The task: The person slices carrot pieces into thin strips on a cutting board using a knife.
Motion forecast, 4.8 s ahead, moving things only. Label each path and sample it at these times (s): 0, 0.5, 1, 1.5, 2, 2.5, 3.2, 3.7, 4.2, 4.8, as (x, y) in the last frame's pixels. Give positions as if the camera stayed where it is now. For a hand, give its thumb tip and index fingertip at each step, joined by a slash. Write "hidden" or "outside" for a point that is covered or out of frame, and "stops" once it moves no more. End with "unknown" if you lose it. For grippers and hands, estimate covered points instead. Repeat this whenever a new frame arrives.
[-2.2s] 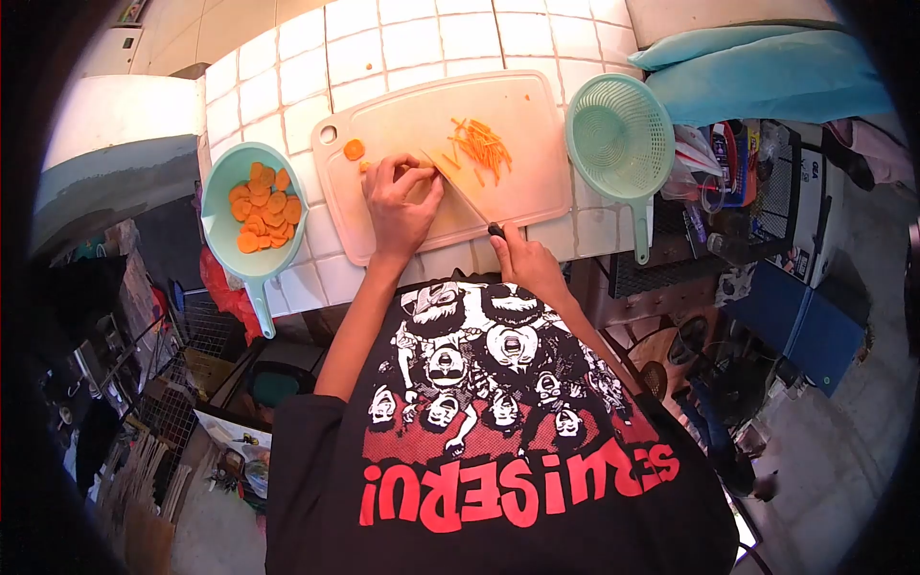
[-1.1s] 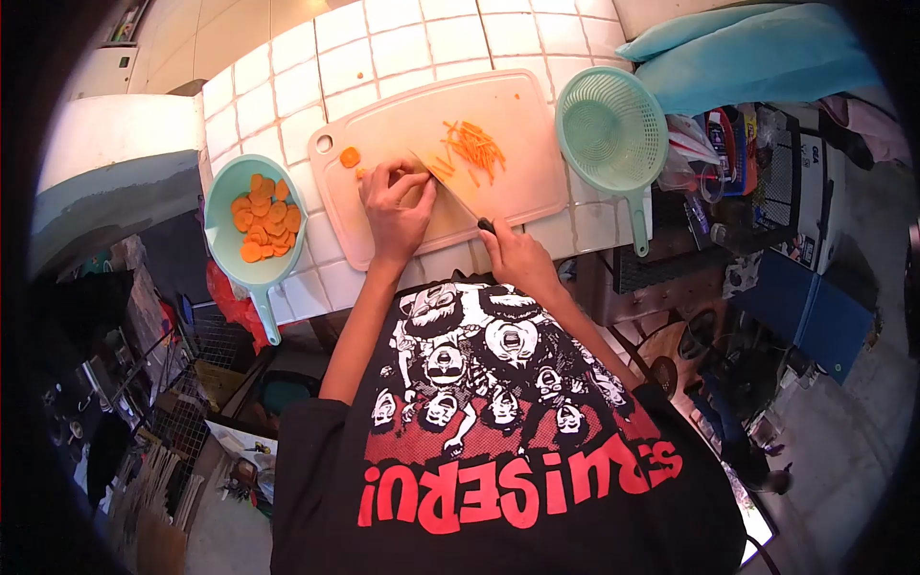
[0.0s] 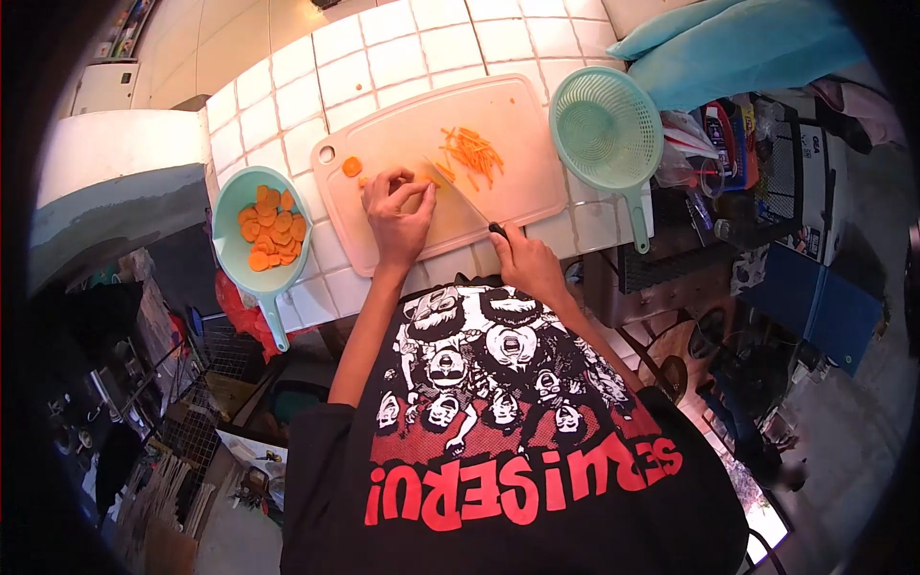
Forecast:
black-handled kitchen knife: (482, 216) (472, 223) (473, 222) (469, 219) (509, 204) (516, 207) (484, 210) (494, 201) (506, 205) (488, 203)
round carrot slice: (352, 167) (352, 167) (352, 167) (352, 167) (352, 167) (352, 167) (352, 167) (365, 161) (428, 191) (428, 186)
left hand: (429, 190)/(425, 186) (426, 192)/(425, 187) (427, 192)/(424, 187) (426, 192)/(424, 187) (451, 180)/(450, 174) (393, 193)/(388, 170) (382, 192)/(369, 186) (367, 161)/(362, 159) (419, 189)/(409, 174) (433, 196)/(424, 182)
right hand: (492, 238)/(502, 238) (482, 242)/(493, 240) (485, 240)/(492, 237) (483, 240)/(493, 241) (518, 232)/(528, 230) (528, 239)/(539, 227) (504, 231)/(515, 236) (511, 226)/(519, 231) (522, 228)/(521, 230) (503, 227)/(507, 229)

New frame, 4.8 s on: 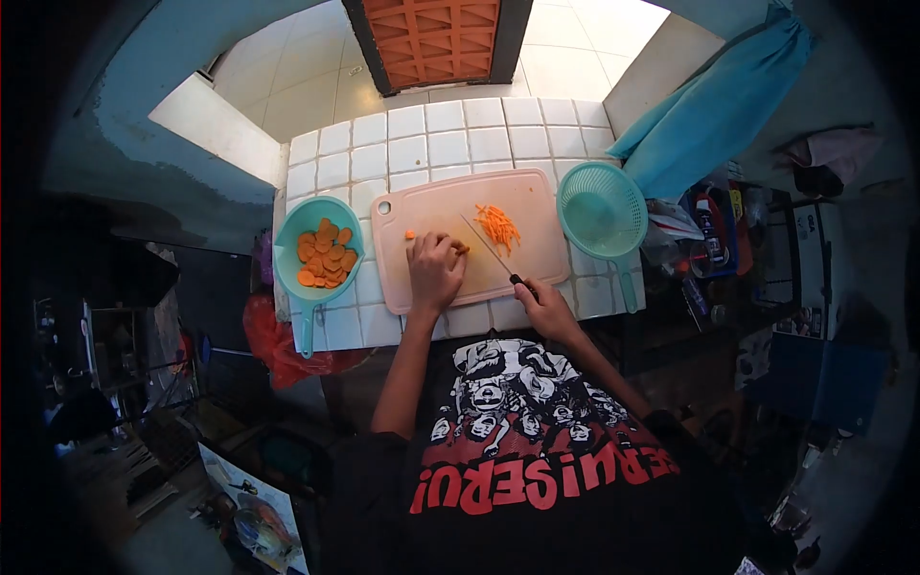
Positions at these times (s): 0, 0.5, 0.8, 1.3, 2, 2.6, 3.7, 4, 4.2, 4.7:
black-handled kitchen knife: (506, 267) (505, 271) (501, 277) (499, 287) (504, 287) (504, 285) (506, 283) (501, 287) stops

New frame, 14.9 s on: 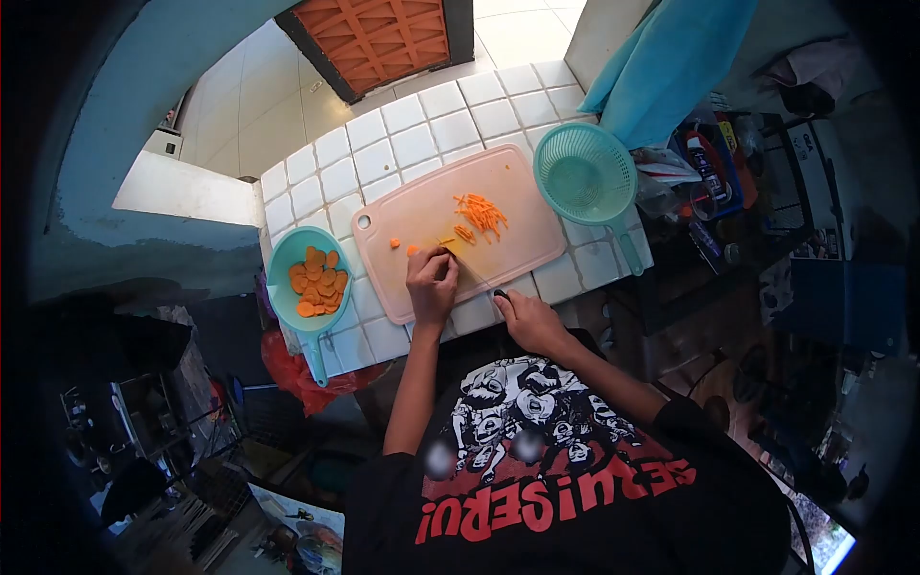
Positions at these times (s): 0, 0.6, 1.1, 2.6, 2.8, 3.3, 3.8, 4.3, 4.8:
black-handled kitchen knife: (489, 286) (493, 275) (487, 287) (505, 270) (504, 250) (496, 231) stops
small carrot slice: hidden hidden hidden hidden hidden (424, 270) (424, 270) (415, 268) (440, 252)
left hand: (450, 260)/(446, 256) (450, 260)/(448, 256) (451, 262)/(447, 257) (455, 258)/(453, 248) (448, 258)/(446, 245) (405, 258)/(401, 248) (404, 259)/(400, 252) (422, 254)/(412, 252) (446, 253)/(437, 243)
right hand: (496, 299)/(509, 306) (500, 288)/(511, 296) (496, 299)/(509, 309) (513, 283)/(520, 291) (518, 272)/(527, 269) (505, 408)/(485, 421) (595, 522)/(611, 539) (578, 518)/(607, 516) (518, 251)/(519, 235)

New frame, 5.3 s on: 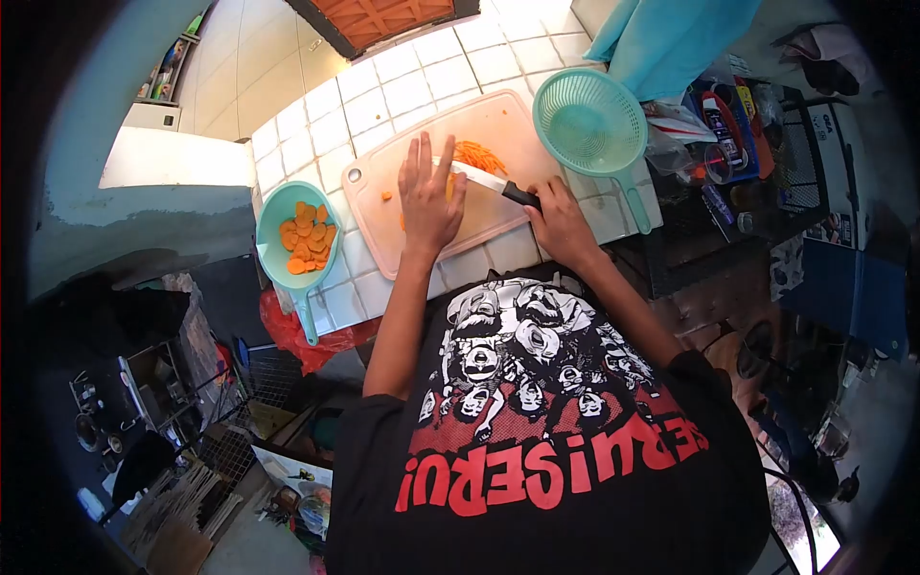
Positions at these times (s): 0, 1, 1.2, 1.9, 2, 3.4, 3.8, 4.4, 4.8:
black-handled kitchen knife: (502, 187) (501, 195) (504, 199) (494, 231) (496, 233) (486, 232) (492, 237) (485, 236) (500, 231)
left hand: (462, 177)/(454, 146) (431, 207)/(423, 199) (441, 204)/(434, 198) stops
right hand: (527, 209)/(531, 193) (518, 224)/(525, 220) (524, 224)/(528, 216) (510, 248)/(514, 241) (509, 250)/(513, 242) (495, 248)/(505, 248) (500, 251)/(514, 253) (491, 252)/(505, 254) (505, 251)/(518, 255)

